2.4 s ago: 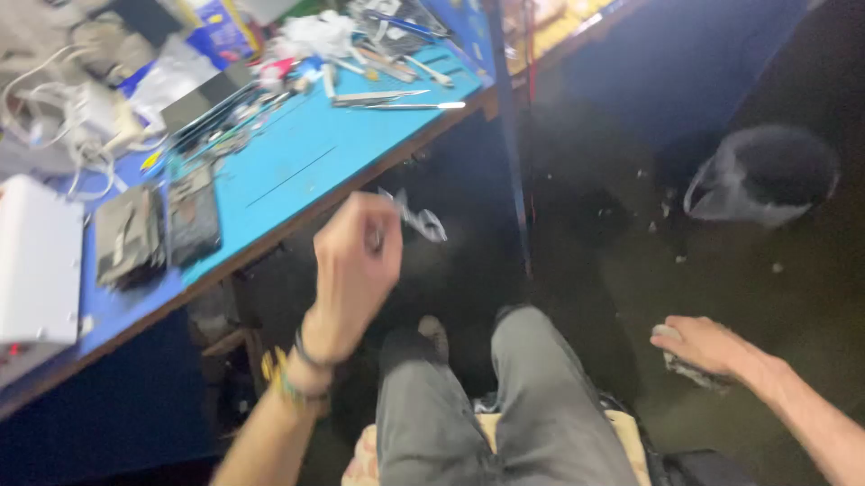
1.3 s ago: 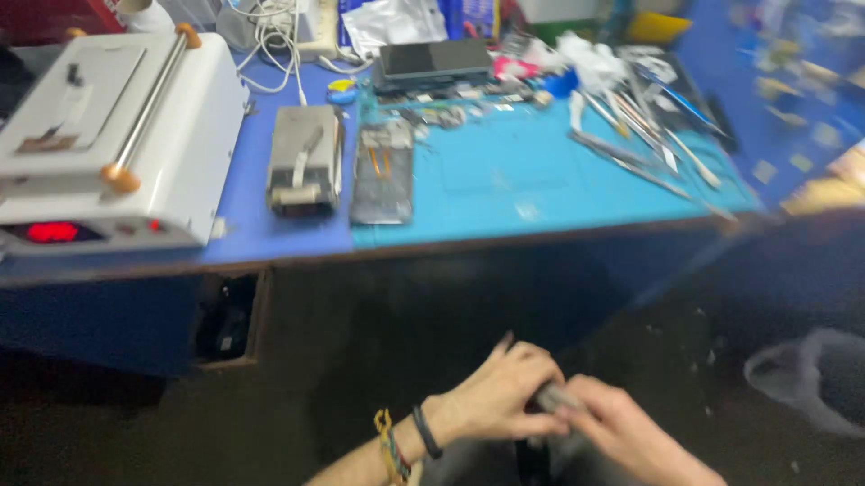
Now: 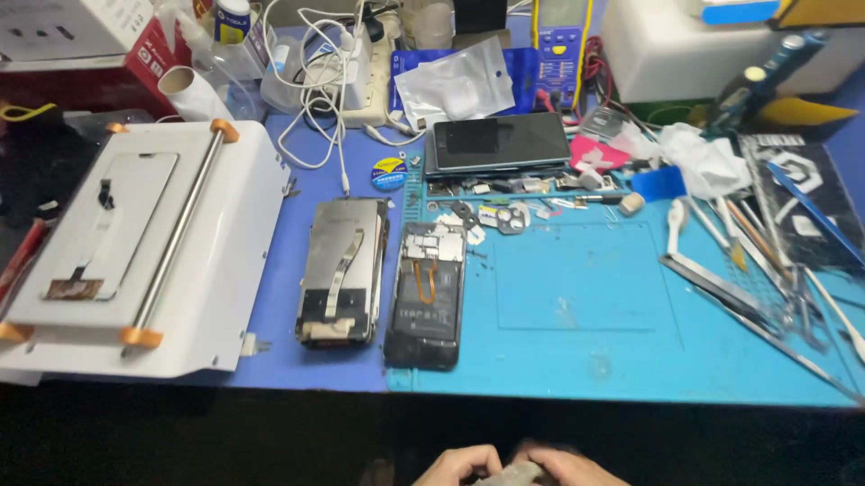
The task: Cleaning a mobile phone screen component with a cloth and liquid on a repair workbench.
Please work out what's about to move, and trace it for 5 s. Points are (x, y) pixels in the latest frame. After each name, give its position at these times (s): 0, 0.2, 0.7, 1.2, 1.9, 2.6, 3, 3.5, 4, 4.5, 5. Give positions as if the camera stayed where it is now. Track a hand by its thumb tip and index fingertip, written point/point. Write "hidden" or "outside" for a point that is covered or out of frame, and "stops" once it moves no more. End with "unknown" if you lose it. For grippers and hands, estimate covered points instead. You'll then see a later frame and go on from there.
frayed grey cloth: (514, 475) (482, 452) outside (534, 466) outside outside outside (546, 476) (554, 466) outside outside
left hand: (497, 472)/(491, 468) (492, 457)/(478, 446) outside outside/(532, 454) outside outside outside outside outside/(481, 482) outside outside
right hand: (516, 477)/(517, 474) (502, 457)/(496, 452) outside (571, 469)/(551, 468) outside outside/(596, 451) outside outside outside outside outside

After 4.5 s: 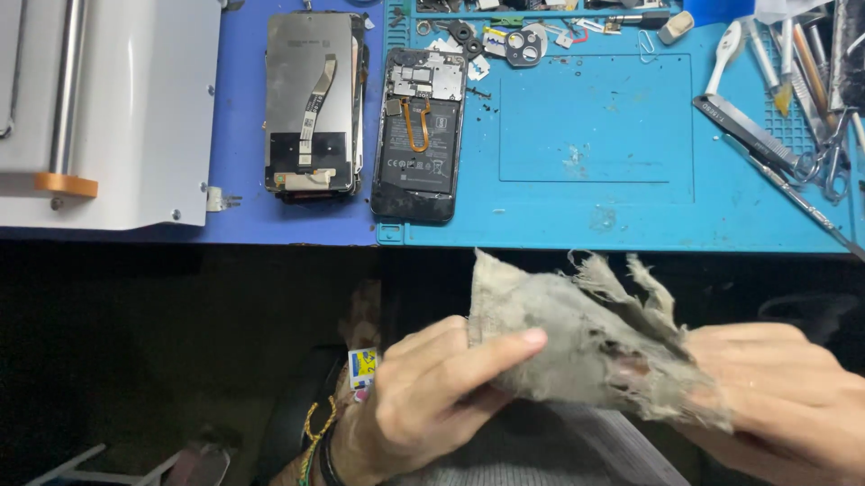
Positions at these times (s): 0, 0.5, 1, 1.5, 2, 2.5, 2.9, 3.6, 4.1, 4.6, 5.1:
frayed grey cloth: (588, 344) (566, 343) (524, 379) (585, 343) (602, 350) (628, 331) (572, 315) (584, 291) (635, 396) (606, 338) (746, 106)
left hand: (520, 367)/(531, 334) (528, 340)/(563, 338) (522, 321)/(534, 326) (444, 281)/(504, 241) (524, 353)/(536, 250) (578, 354)/(570, 342) (591, 365)/(582, 360) (609, 362)/(606, 350) (623, 347)/(617, 305) (594, 367)/(569, 376) (581, 288)/(636, 257)
right hand: (659, 416)/(637, 394) (650, 383)/(693, 395) (567, 412)/(558, 383) (651, 357)/(648, 310) (655, 369)/(686, 317) (657, 355)/(662, 317) (758, 165)/(789, 126) (611, 435)/(586, 309) (676, 354)/(627, 310) (601, 433)/(590, 306) (731, 130)/(744, 118)

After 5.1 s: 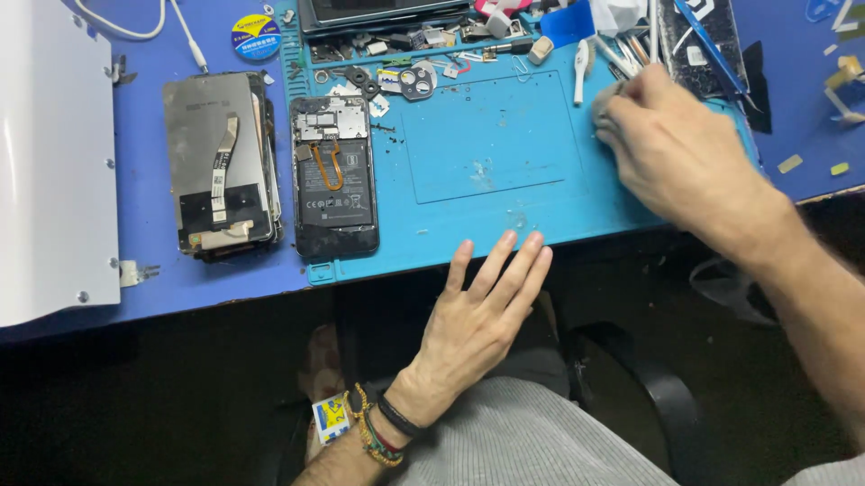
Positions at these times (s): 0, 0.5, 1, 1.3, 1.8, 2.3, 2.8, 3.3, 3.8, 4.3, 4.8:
frayed grey cloth: (607, 108) (582, 153) (595, 127) (717, 437) (482, 210) (432, 237) (412, 235) (420, 209) (477, 133) (511, 110) (524, 115)
left hand: (509, 290)/(548, 252) (521, 305)/(546, 255) (522, 307)/(542, 265) (522, 306)/(523, 278) (462, 295)/(477, 268) (464, 302)/(473, 270) (468, 301)/(477, 263) (475, 304)/(476, 257) (480, 295)/(480, 254) (471, 293)/(479, 252) (484, 300)/(480, 253)
right hand: (600, 130)/(609, 118) (614, 185)/(592, 158) (626, 162)/(599, 120) (736, 446)/(754, 413) (546, 209)/(466, 212) (478, 246)/(420, 238) (456, 250)/(407, 240) (466, 225)/(404, 210) (517, 161)/(459, 122) (533, 124)/(491, 87) (559, 130)/(507, 95)

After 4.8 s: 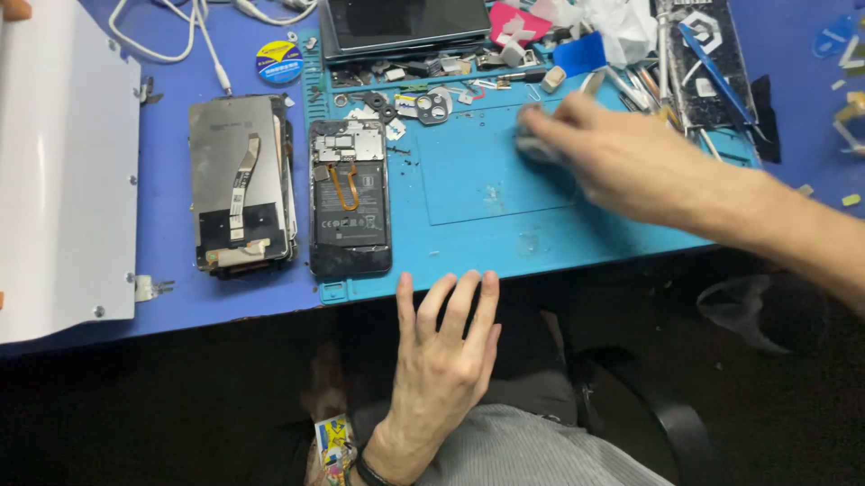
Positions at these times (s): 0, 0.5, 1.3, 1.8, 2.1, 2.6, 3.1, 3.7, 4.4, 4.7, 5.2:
frayed grey cloth: (538, 142) (549, 133) (654, 155) (657, 134) (663, 132) (568, 117) (571, 152) (625, 277) (545, 194) (725, 461) (700, 437)
white toothbrush: (587, 84) (587, 84) (587, 84) (620, 84) stops
right hand: (572, 157)/(522, 122) (587, 156)/(541, 114) (632, 160)/(689, 161) (677, 123)/(646, 98) (710, 104)/(647, 66) (557, 102)/(583, 91) (605, 151)/(578, 164) (666, 268)/(638, 277) (593, 184)/(532, 178) (709, 455)/(695, 473) (694, 412)/(699, 406)

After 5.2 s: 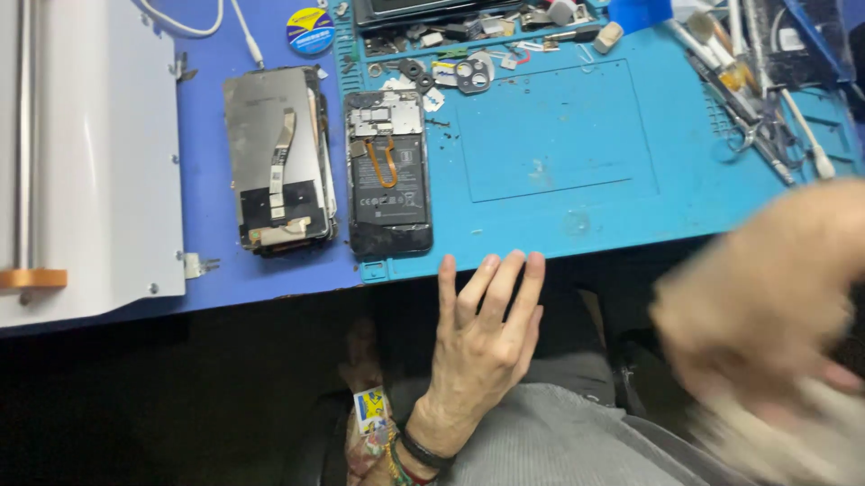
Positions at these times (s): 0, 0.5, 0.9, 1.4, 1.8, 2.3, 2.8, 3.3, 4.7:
frayed grey cloth: (777, 432) (502, 163) (528, 131) (646, 287) (737, 392) (725, 233) (568, 245) (517, 246) outside
right hand: (771, 404)/(778, 398) (508, 177)/(495, 168) (550, 129)/(514, 121) (659, 300)/(667, 294) (679, 339)/(662, 347) (708, 241)/(770, 236) (581, 273)/(567, 272) (545, 251)/(521, 255) outside/(827, 440)

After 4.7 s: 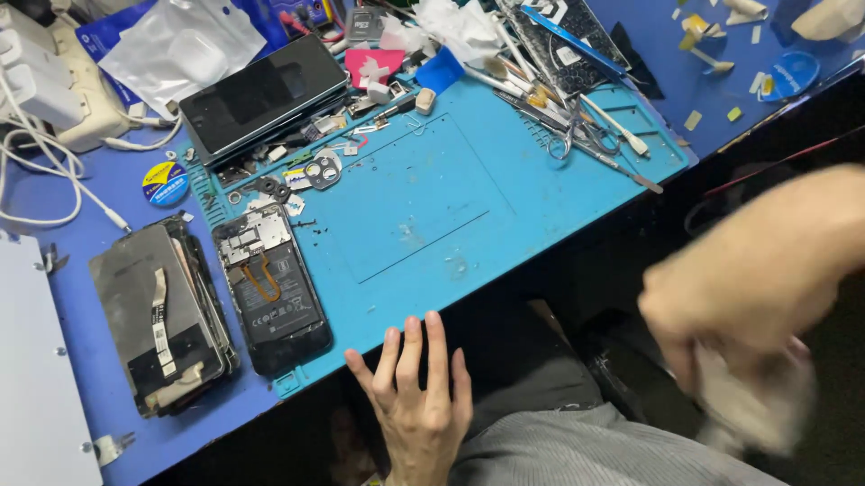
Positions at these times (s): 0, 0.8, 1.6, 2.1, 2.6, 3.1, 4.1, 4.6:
frayed grey cloth: (750, 402) (552, 359) (499, 357) (487, 304) (423, 389) (410, 360) (414, 294) (319, 398)
left hand: (456, 347)/(435, 318) (459, 352)/(434, 321) (481, 416)/(444, 433) (451, 368)/(407, 302) (373, 347)/(377, 400) (355, 388)/(338, 422) (363, 374)/(386, 342) (325, 390)/(321, 364)
right hand: (749, 354)/(717, 405) (586, 345)/(547, 354) (529, 291)/(548, 312) (524, 198)/(534, 232) (505, 442)/(427, 264) (453, 239)/(460, 218) (433, 311)/(405, 187) (501, 372)/(382, 164)

